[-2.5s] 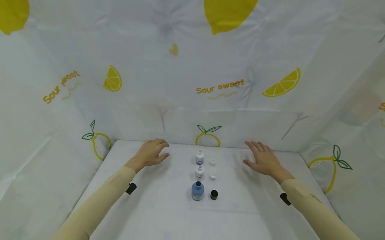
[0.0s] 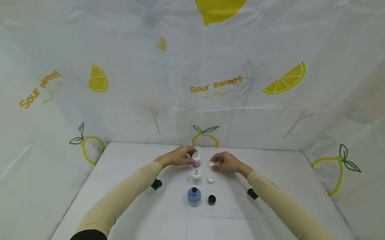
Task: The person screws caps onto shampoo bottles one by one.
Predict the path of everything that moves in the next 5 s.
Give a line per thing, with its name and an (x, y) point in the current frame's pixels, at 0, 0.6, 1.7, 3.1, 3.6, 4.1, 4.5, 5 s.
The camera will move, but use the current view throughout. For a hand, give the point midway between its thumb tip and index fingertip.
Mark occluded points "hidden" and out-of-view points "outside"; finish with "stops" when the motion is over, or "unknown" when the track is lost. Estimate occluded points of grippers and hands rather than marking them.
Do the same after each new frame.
white bottle with blue label: (196, 159) (192, 155) stops
small white screw cap: (211, 164) (211, 164) (210, 150) (202, 151) stops
right hand: (216, 166) (216, 166) (213, 152) (206, 152) stops

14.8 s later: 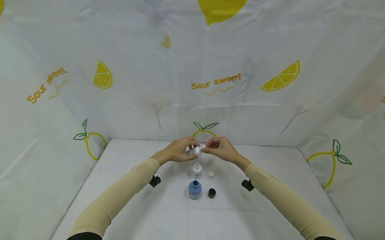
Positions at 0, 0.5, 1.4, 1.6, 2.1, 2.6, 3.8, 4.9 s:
right hand: (209, 150) (209, 150) (208, 151) (208, 151) (208, 151) (208, 150) (208, 149) (221, 150)

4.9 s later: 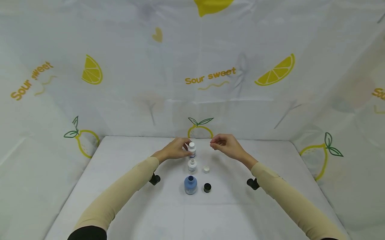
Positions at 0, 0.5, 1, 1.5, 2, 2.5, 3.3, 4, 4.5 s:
small white screw cap: (206, 169) (206, 169) (206, 169) (206, 169) (206, 169) (207, 168) (207, 161) (200, 158) (200, 158)
left hand: (197, 151) (197, 150) (188, 159) (195, 166) (198, 166) (195, 165) (194, 162) (197, 162) (197, 164)
right hand: (216, 145) (217, 147) (217, 152) (218, 157) (215, 165) (211, 170) (211, 164) (204, 160) (202, 159)

